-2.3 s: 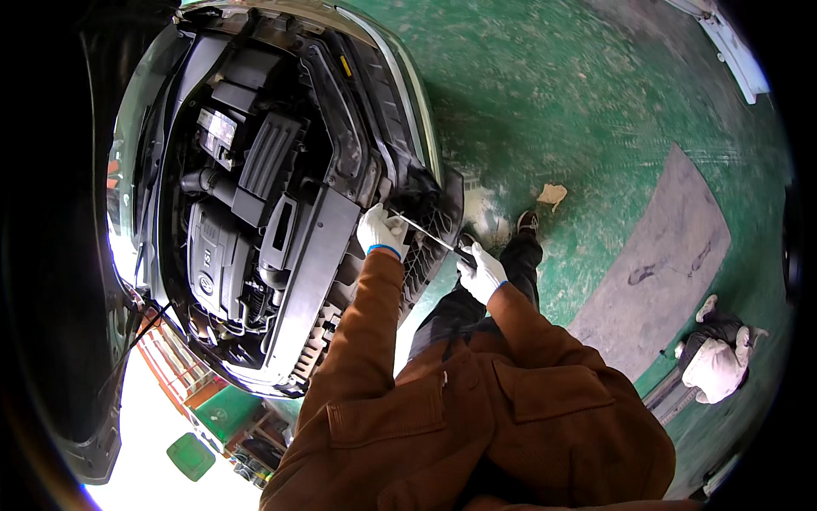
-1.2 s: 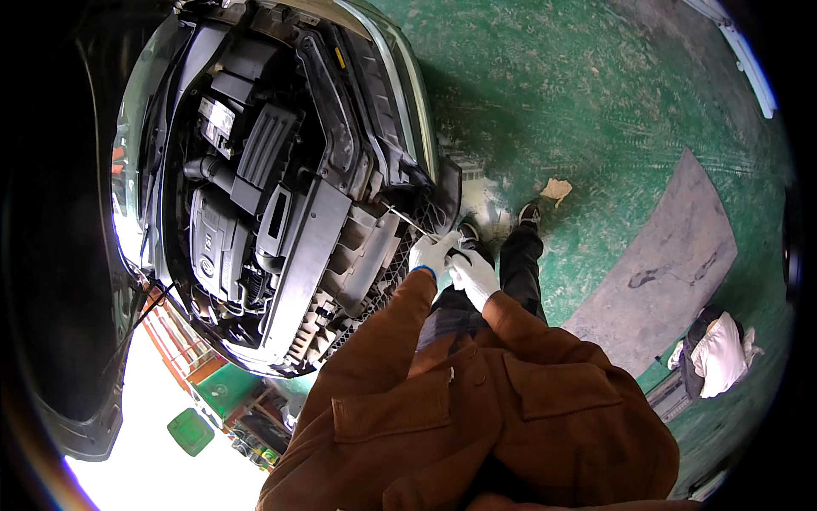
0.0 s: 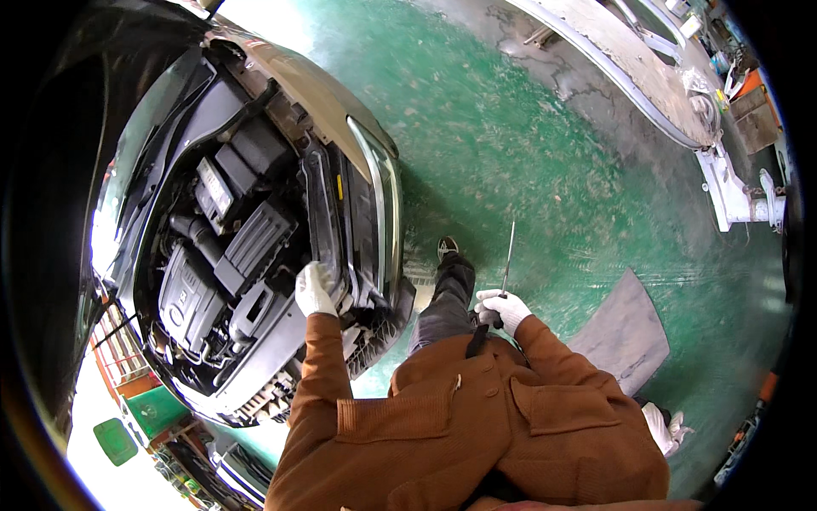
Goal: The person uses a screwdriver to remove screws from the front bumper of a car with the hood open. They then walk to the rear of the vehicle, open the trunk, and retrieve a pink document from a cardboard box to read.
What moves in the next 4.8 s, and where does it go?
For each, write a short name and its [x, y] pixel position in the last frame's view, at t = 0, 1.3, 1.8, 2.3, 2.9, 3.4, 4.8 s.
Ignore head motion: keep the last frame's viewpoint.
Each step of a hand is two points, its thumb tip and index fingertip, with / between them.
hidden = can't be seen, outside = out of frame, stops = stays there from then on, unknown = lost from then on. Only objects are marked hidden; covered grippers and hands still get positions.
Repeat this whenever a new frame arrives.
long screwdriver with black handle: [506, 275] [420, 182] [420, 181] [422, 180] [410, 228] [409, 219] [408, 199]
left hand: [311, 265]/[314, 264] [279, 215]/[289, 222] [294, 216]/[310, 222] [295, 227]/[306, 232] [289, 217]/[295, 222] [292, 225]/[296, 229] [376, 350]/[381, 350]
right hand: [487, 299]/[482, 295] [404, 191]/[396, 193] [406, 188]/[396, 191] [411, 185]/[403, 191] [407, 251]/[399, 238] [406, 247]/[397, 237] [410, 241]/[403, 233]

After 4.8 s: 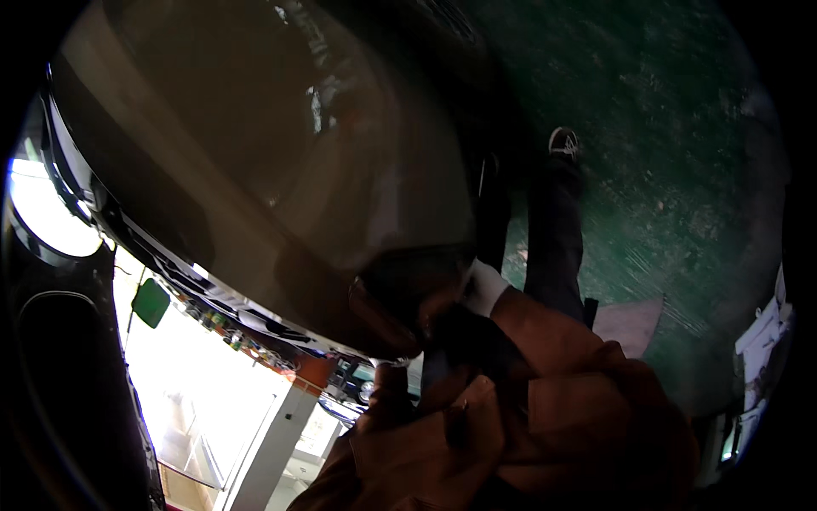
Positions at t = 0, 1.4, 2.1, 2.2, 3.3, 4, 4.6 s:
long screwdriver with black handle: [481, 187] hidden hidden hidden [500, 197] [509, 164] [560, 209]
left hand: [388, 343]/[393, 340] [338, 346]/[340, 342] [299, 212]/[298, 198] [305, 207]/[308, 197] [280, 244]/[297, 234] [381, 331]/[389, 322] [381, 320]/[395, 302]
right hand: [456, 286]/[452, 268] [488, 226]/[468, 216] [446, 246]/[442, 220] [462, 239]/[450, 227] [463, 242]/[451, 229] [472, 226]/[457, 223] [526, 221]/[516, 222]

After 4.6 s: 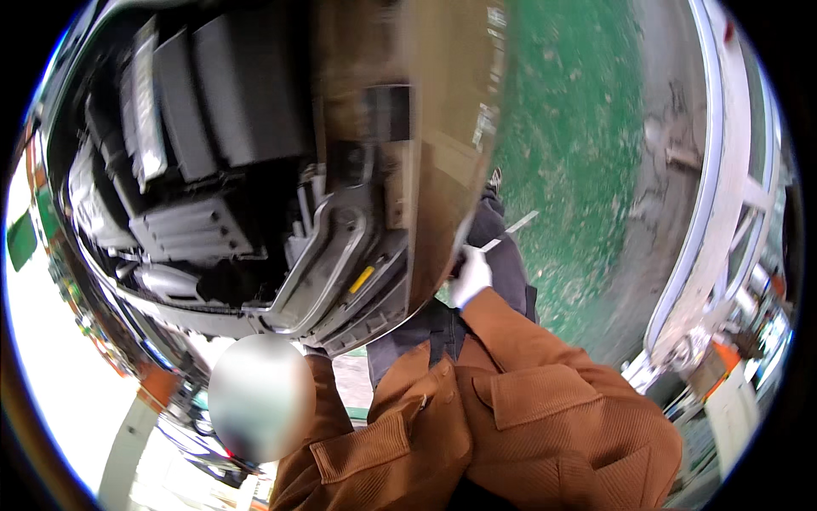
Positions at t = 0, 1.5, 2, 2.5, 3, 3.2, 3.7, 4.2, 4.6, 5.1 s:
long screwdriver with black handle: [495, 241] [377, 184] [330, 211] [359, 235] [352, 205] [350, 212] [285, 265] [295, 249] [263, 236] [285, 200]
left hand: [288, 326]/[302, 311] [331, 313]/[339, 300] [335, 311]/[344, 298] [338, 309]/[345, 296] [338, 303]/[347, 291] [355, 302]/[362, 294] [345, 306]/[351, 294] [322, 309]/[332, 292] stops
right hand: [466, 246]/[460, 245] [456, 263]/[417, 186] [366, 288]/[335, 214] [403, 341]/[390, 274] [414, 307]/[395, 260] [394, 322]/[431, 315] [311, 355]/[290, 358] [309, 352]/[307, 243] [260, 261]/[255, 214] [292, 211]/[287, 181]

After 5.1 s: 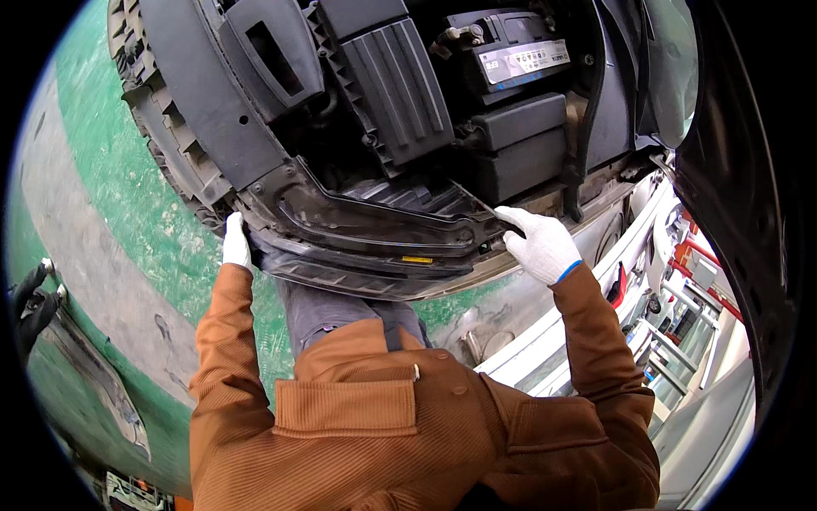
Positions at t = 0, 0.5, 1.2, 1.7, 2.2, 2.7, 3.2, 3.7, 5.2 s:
long screwdriver with black handle: [490, 210] [482, 203] [486, 194] [485, 196] [484, 204] [485, 201] [482, 202] [477, 200] [484, 193]
left hand: [236, 211]/[252, 206] [250, 210]/[253, 206] [284, 197]/[260, 216] [278, 199]/[261, 214] [276, 197]/[261, 211] stops
right hand: [512, 232]/[504, 211] [513, 220]/[499, 206] [506, 202]/[497, 192] [497, 210]/[490, 202] [500, 220]/[500, 204] [504, 224]/[502, 205] [505, 225]/[503, 215] [490, 209]/[489, 209] [493, 206]/[498, 217]

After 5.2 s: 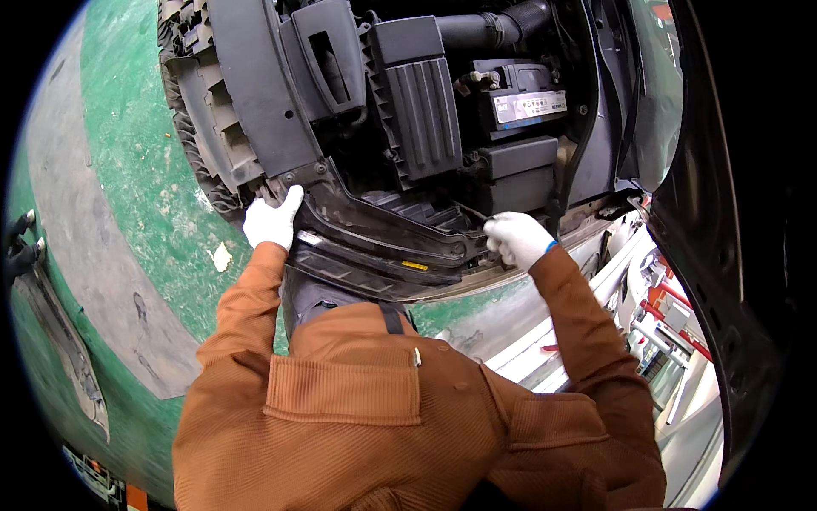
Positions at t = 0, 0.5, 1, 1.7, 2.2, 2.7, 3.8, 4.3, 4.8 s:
right hand: [489, 228]/[491, 237] [481, 245]/[483, 245] [496, 237]/[503, 232] [499, 213]/[487, 225] [493, 215]/[492, 223] [489, 224]/[487, 232] [493, 212]/[494, 221] [497, 224]/[493, 228] [503, 208]/[499, 220]

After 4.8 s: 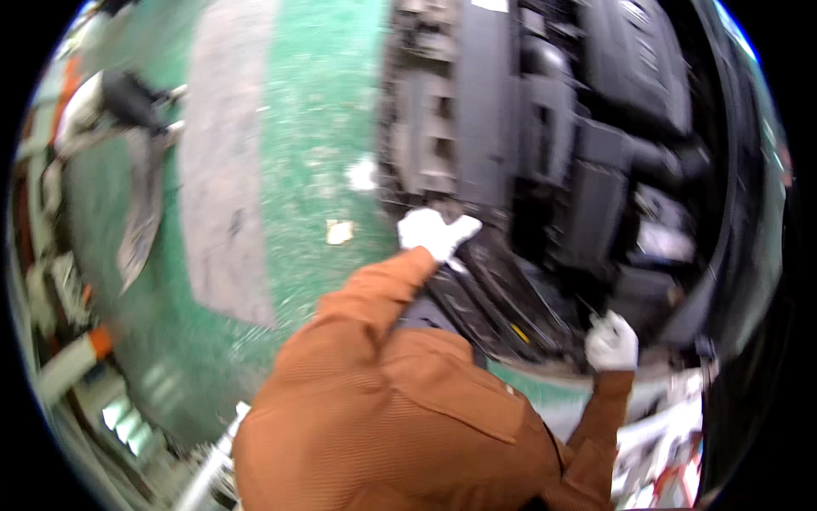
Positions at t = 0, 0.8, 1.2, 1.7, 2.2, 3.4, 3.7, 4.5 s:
left hand: [477, 224]/[448, 221] [477, 219]/[437, 221] [475, 220]/[436, 222] [474, 220]/[435, 222] [468, 221]/[437, 221] [461, 227]/[434, 222] [456, 221]/[444, 219] [446, 220]/[425, 213]
right hand: [609, 313]/[602, 321] [601, 327]/[601, 324] [592, 327]/[589, 322] [593, 330]/[594, 319] [599, 318]/[601, 319] [600, 323]/[597, 324] [582, 333]/[583, 329] [592, 323]/[591, 322]

